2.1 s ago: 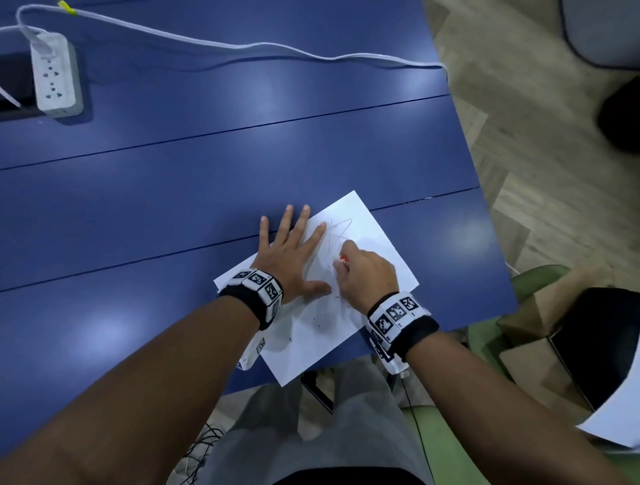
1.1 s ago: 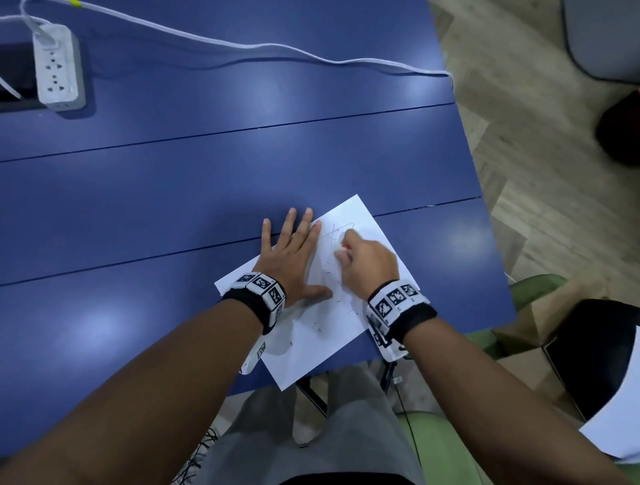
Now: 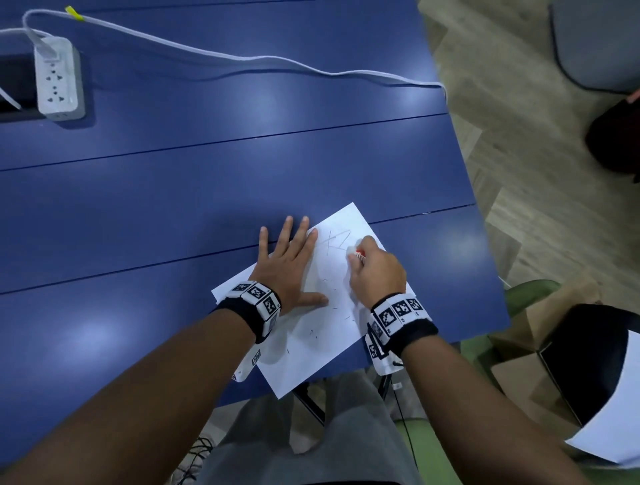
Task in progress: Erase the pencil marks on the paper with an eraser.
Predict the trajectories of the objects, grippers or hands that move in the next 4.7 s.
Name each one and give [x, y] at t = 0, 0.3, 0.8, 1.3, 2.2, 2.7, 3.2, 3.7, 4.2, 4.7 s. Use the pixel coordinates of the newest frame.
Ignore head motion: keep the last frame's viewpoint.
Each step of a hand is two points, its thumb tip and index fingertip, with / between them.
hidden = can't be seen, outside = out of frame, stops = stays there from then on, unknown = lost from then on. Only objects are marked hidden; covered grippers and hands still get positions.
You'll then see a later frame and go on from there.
left hand: [332, 296]/[310, 228] [334, 296]/[313, 229] [340, 296]/[327, 237] [340, 293]/[332, 235] [341, 293]/[332, 234] [341, 294]/[332, 234] [340, 295]/[334, 236] [348, 280]/[342, 230] stops

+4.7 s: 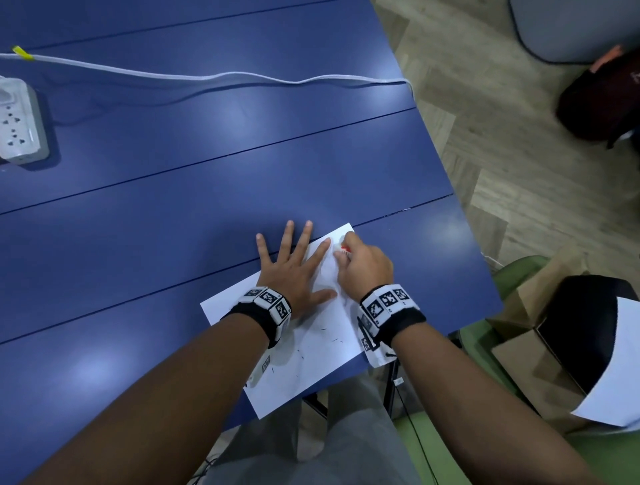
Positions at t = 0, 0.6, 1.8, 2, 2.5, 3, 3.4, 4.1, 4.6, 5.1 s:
white eraser with red sleeve: [343, 250] [332, 260] [349, 255] [349, 256] [331, 274] [337, 258] [335, 260] [306, 269] [309, 256] [297, 263]
left hand: [339, 288]/[325, 237] [338, 287]/[324, 236] [324, 290]/[310, 238] [318, 298]/[300, 254] [326, 305]/[303, 253] [326, 305]/[303, 253] [308, 304]/[274, 257] stops
right hand: [338, 251]/[345, 250] [329, 263]/[335, 263] [345, 256]/[351, 254] [346, 256]/[351, 254] [325, 272]/[332, 271] [334, 258]/[339, 257] [332, 260]/[336, 259] [302, 271]/[308, 272] [305, 255]/[312, 256] [293, 262]/[300, 263]

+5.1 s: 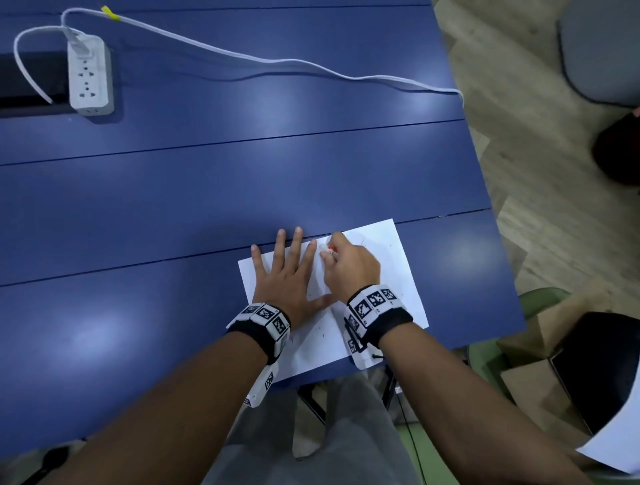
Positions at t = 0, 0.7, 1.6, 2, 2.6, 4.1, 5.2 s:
white eraser with red sleeve: [330, 250] [339, 243] [343, 256] [369, 243] [364, 258] [373, 246] [391, 239]
left hand: [337, 289]/[310, 239] [338, 290]/[309, 239] [335, 291]/[303, 238] [338, 290]/[313, 237] [362, 273]/[346, 229] [368, 283]/[354, 231] [367, 284]/[353, 230]
right hand: [326, 249]/[333, 250] [336, 244]/[341, 245] [340, 257]/[345, 257] [364, 241]/[370, 244] [358, 257]/[365, 258] [368, 244]/[376, 244] [387, 238]/[391, 239]

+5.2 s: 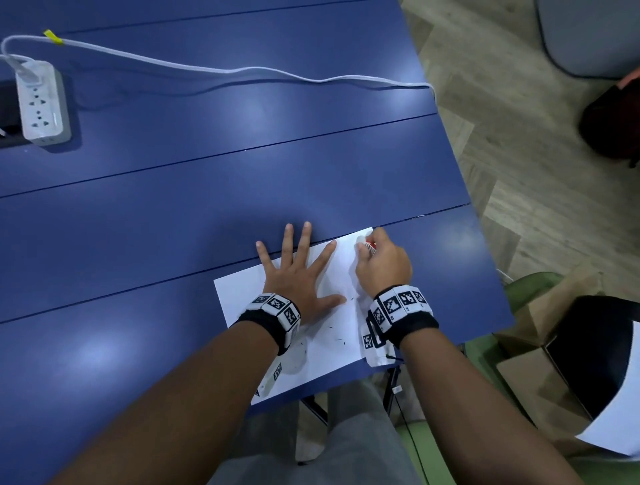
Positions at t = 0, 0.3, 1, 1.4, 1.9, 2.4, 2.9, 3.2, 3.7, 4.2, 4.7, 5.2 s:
white eraser with red sleeve: [369, 245] [360, 253] [346, 256] [334, 259] [327, 254] [364, 241] [358, 255] [358, 249] [344, 267] [378, 263] [360, 261] [356, 254]
left hand: [348, 293]/[330, 239] [347, 292]/[330, 239] [340, 287]/[312, 241] [339, 290]/[312, 241] [338, 291]/[311, 241] [339, 290]/[312, 241] [351, 290]/[331, 240] stops
right hand: [364, 244]/[369, 244] [353, 252]/[360, 252] [342, 255]/[349, 256] [329, 256]/[337, 257] [324, 252]/[329, 255] [359, 242]/[365, 244] [351, 254]/[357, 255] [352, 250]/[359, 250] [337, 265]/[344, 267] [375, 263]/[378, 264] [351, 262]/[359, 263] [351, 257]/[359, 257]

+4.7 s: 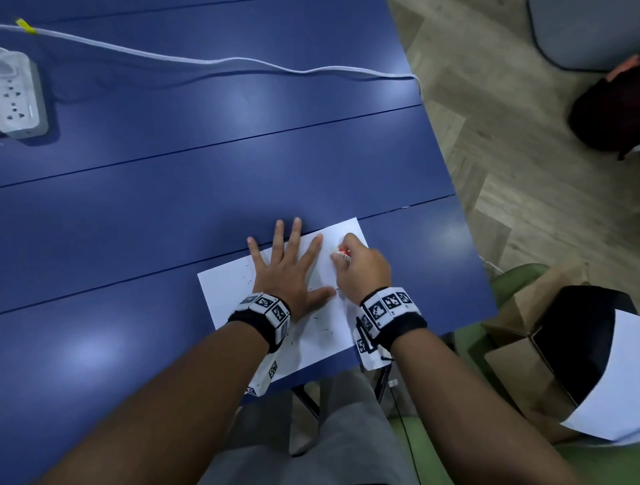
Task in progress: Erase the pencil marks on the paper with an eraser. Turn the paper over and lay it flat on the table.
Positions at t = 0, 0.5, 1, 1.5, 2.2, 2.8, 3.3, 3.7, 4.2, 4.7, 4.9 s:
white sheet of paper: [294, 302] [294, 302] [294, 302] [294, 302] [304, 293] [295, 301] [300, 301] [300, 301] [295, 302] [291, 306] [295, 285]
white eraser with red sleeve: [344, 253] [340, 247] [348, 241] [356, 250] [373, 261] [378, 273] [346, 180] [350, 178] [354, 183] stops
left hand: [337, 284]/[316, 233] [337, 285]/[316, 232] [337, 285]/[316, 233] [336, 284]/[316, 232] [304, 301]/[267, 243] [196, 288]/[193, 278] [210, 295]/[206, 306] [212, 297]/[204, 294] [210, 284]/[190, 267] [206, 287]/[175, 267] [206, 291]/[203, 291]
right hand: [335, 254]/[343, 255] [335, 249]/[343, 249] [342, 240]/[348, 241] [351, 248]/[355, 248] [367, 257]/[374, 257] [365, 265]/[373, 266] [344, 171]/[350, 175] [353, 169]/[368, 175] [346, 255]/[364, 239] [365, 238]/[364, 247] [381, 232]/[378, 234]

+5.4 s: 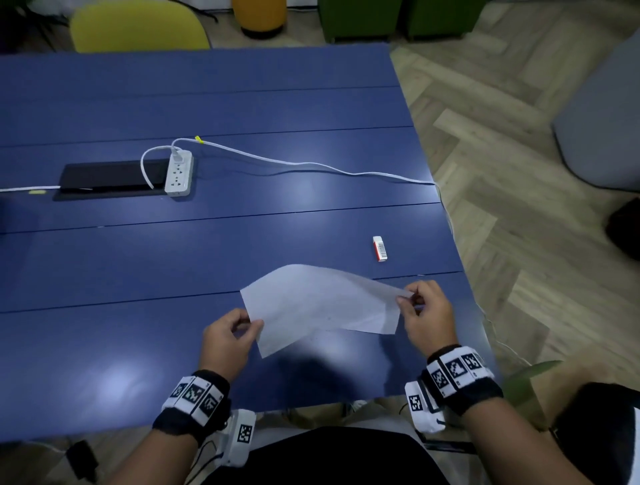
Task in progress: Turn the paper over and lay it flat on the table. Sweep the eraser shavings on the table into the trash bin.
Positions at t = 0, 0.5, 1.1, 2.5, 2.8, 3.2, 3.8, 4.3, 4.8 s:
white sheet of paper: [324, 298] [319, 297] [317, 297] [312, 282] [306, 260] [298, 249] [293, 263] [288, 261] [288, 261]
left hand: [258, 323]/[253, 333] [255, 329]/[255, 334] [251, 332]/[246, 339] [247, 312]/[247, 316] [236, 263]/[234, 269] [243, 246]/[240, 245] [245, 254]/[236, 255] [259, 306]/[243, 283] [267, 308]/[248, 282]
right hand: [401, 298]/[405, 300] [396, 316]/[400, 323] [392, 316]/[397, 321] [389, 290]/[399, 296] [378, 227]/[381, 228] [351, 228]/[353, 215] [341, 264]/[345, 244] [371, 349]/[379, 320] [374, 351]/[389, 323]

